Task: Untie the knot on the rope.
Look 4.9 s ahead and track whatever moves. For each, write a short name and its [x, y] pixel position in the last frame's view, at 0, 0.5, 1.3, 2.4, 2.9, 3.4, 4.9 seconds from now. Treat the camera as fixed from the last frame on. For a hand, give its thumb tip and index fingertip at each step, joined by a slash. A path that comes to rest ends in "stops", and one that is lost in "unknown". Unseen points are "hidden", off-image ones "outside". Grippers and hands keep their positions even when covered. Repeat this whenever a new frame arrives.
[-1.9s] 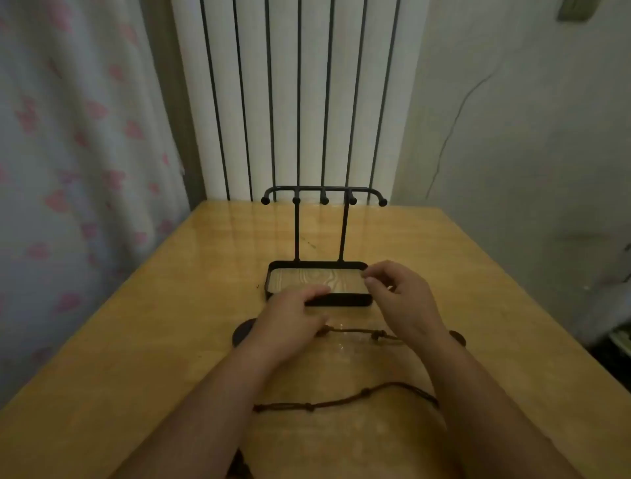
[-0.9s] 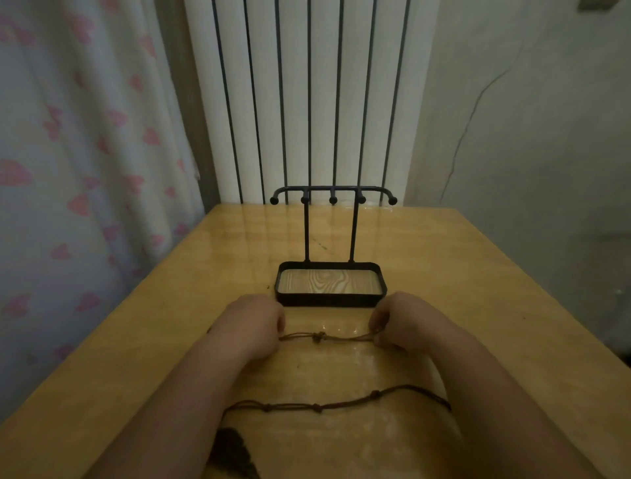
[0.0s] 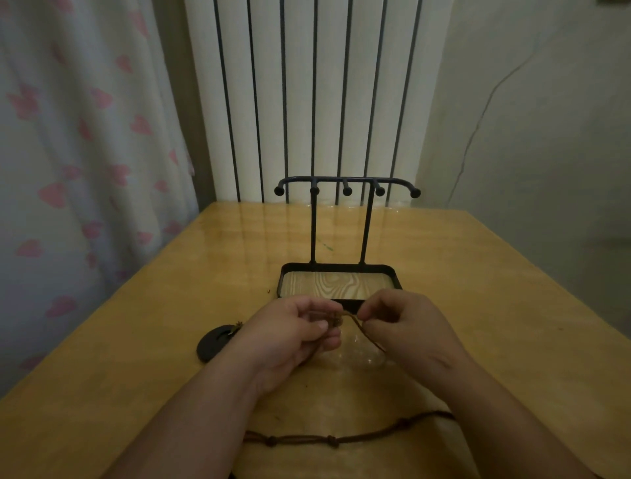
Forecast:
brown cord necklace with black disc pendant: [341, 315] [341, 315] [343, 325] [351, 319] [347, 327] [350, 325] [337, 328]
left hand: [322, 330]/[342, 312] [333, 327]/[338, 305] [335, 323]/[340, 299] [346, 308]/[354, 304] [341, 304]/[353, 304] [343, 308]/[354, 312] [330, 302]/[338, 286]
right hand: [364, 320]/[356, 317] [344, 317]/[344, 307] [352, 321]/[356, 302] [356, 320]/[362, 301] [349, 306]/[344, 313] [356, 315]/[350, 318] [352, 306]/[347, 306]

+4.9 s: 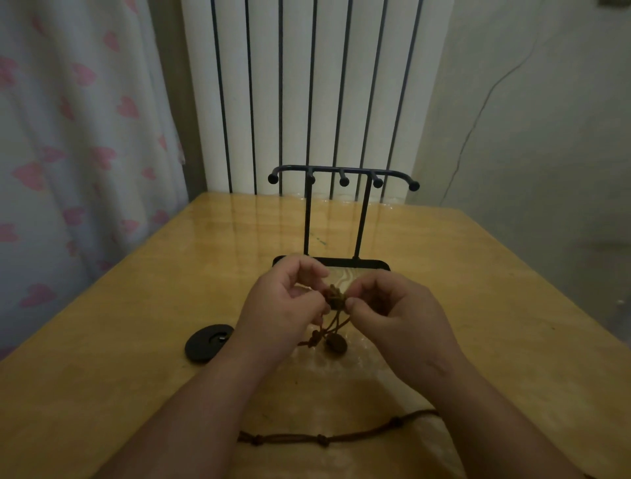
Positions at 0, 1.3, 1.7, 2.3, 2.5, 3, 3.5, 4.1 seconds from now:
brown cord necklace with black disc pendant: [331, 322] [332, 320] [333, 323] [338, 322] [339, 323] [341, 327] [336, 323] [362, 343]
left hand: [324, 296]/[333, 279] [331, 289]/[347, 279] [329, 289]/[344, 279] [340, 294]/[345, 293] [339, 296]/[346, 292] [338, 302]/[332, 309] [338, 291]/[349, 271] [327, 284]/[337, 283]
right hand: [347, 300]/[343, 300] [355, 291]/[346, 302] [345, 293]/[341, 297] [347, 294]/[344, 295] [347, 297]/[342, 295] [344, 305]/[336, 306] [360, 292]/[343, 306] [357, 306]/[344, 317]

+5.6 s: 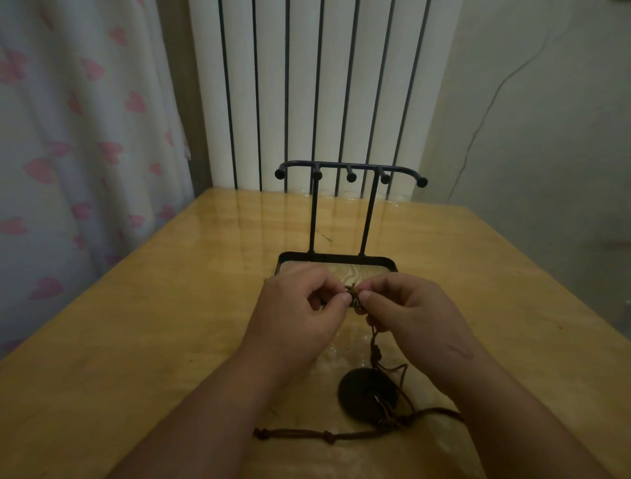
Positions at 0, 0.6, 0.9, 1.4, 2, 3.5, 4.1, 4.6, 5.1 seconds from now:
left hand: [349, 293]/[351, 296] [349, 291]/[354, 298] [348, 290]/[355, 302] [347, 290]/[354, 306] [347, 290]/[354, 302] [345, 292]/[352, 305] [346, 286]/[353, 301] [347, 294]/[355, 308] [345, 294]/[353, 312]
right hand: [361, 290]/[351, 294] [360, 294]/[347, 300] [359, 300]/[350, 302] [354, 297]/[347, 295] [361, 286]/[350, 295] [351, 303]/[353, 301] [355, 294]/[351, 297] [354, 306]/[359, 309] [382, 311]/[373, 292]

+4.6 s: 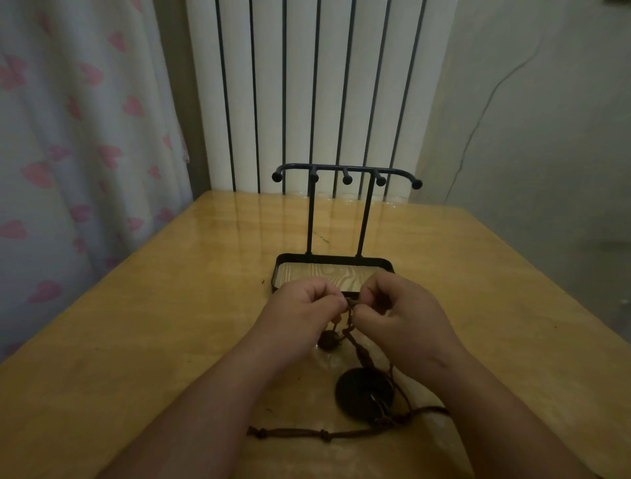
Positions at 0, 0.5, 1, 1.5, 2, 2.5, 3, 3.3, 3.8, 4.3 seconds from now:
brown cord necklace with black disc pendant: [363, 356] [368, 355] [368, 355] [370, 356] [376, 359] [374, 357] [371, 356] stops
left hand: [343, 295]/[351, 309] [342, 295]/[349, 312] [335, 292]/[342, 311] [338, 300]/[337, 303] [331, 319]/[354, 300] [342, 309]/[350, 293] [338, 299]/[348, 294] [344, 302]/[353, 294] [336, 293]/[350, 295] [340, 297]/[345, 290]
right hand: [350, 307]/[355, 309] [378, 311]/[368, 293] [372, 293]/[359, 295] [353, 301]/[354, 297] [371, 276]/[361, 277] [352, 283]/[346, 292] [354, 288]/[346, 303] [358, 285]/[351, 304] [348, 295]/[345, 306] [352, 289]/[347, 303]

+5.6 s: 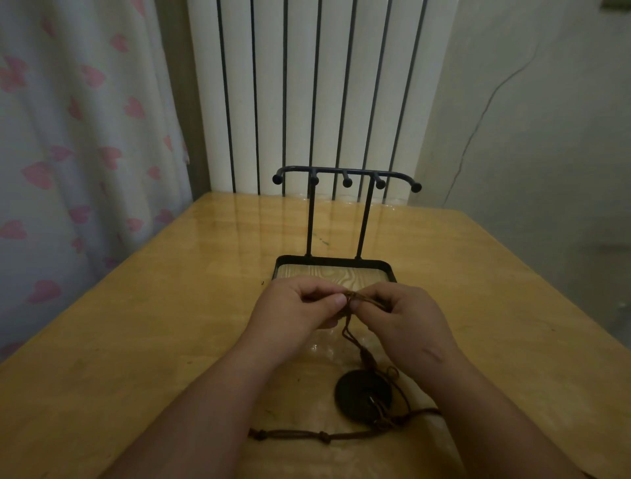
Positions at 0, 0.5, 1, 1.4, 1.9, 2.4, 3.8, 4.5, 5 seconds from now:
brown cord necklace with black disc pendant: [367, 358] [366, 358] [366, 358] [370, 357] [360, 354] [354, 353] [354, 355] [358, 355] [372, 354]
left hand: [341, 299]/[352, 290] [332, 298]/[344, 293] [330, 298]/[342, 288] [340, 299]/[349, 283] [332, 296]/[345, 283] [316, 292]/[332, 277] [332, 303]/[354, 278] [334, 286]/[343, 275] [334, 299]/[351, 279]
right hand: [351, 295]/[343, 302] [347, 301]/[341, 300] [345, 301]/[331, 280] [354, 294]/[339, 297] [357, 292]/[341, 303] [399, 271]/[382, 266] [378, 275]/[367, 311] [370, 275]/[351, 304] [362, 292]/[349, 303]

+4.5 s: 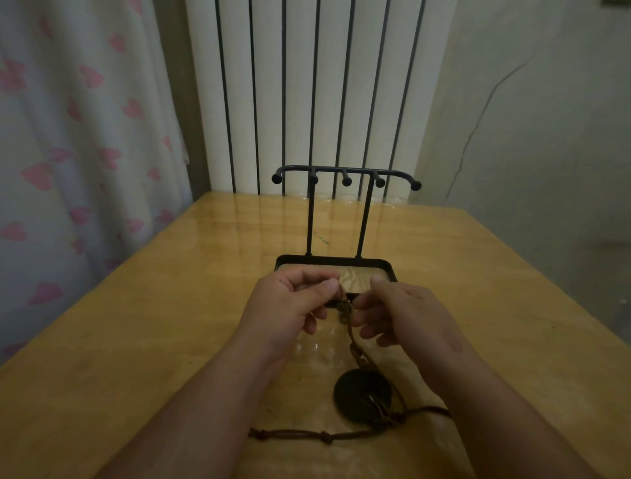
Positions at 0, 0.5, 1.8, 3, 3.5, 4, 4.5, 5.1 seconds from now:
brown cord necklace with black disc pendant: [359, 354] [373, 352] [377, 376] [382, 351] [380, 357] [378, 351] [373, 349] [368, 352]
left hand: [335, 285]/[343, 274] [334, 298]/[351, 278] [348, 299]/[352, 299] [341, 289]/[346, 305] [340, 295]/[345, 310] [340, 293]/[345, 310] [331, 289]/[337, 309] [342, 291]/[343, 305]
right hand: [370, 274]/[351, 303] [362, 291]/[350, 302] [357, 295]/[344, 312] [364, 282]/[357, 281] [347, 302]/[350, 301] [356, 291]/[346, 288] [370, 286]/[360, 289] [340, 310]/[337, 309]

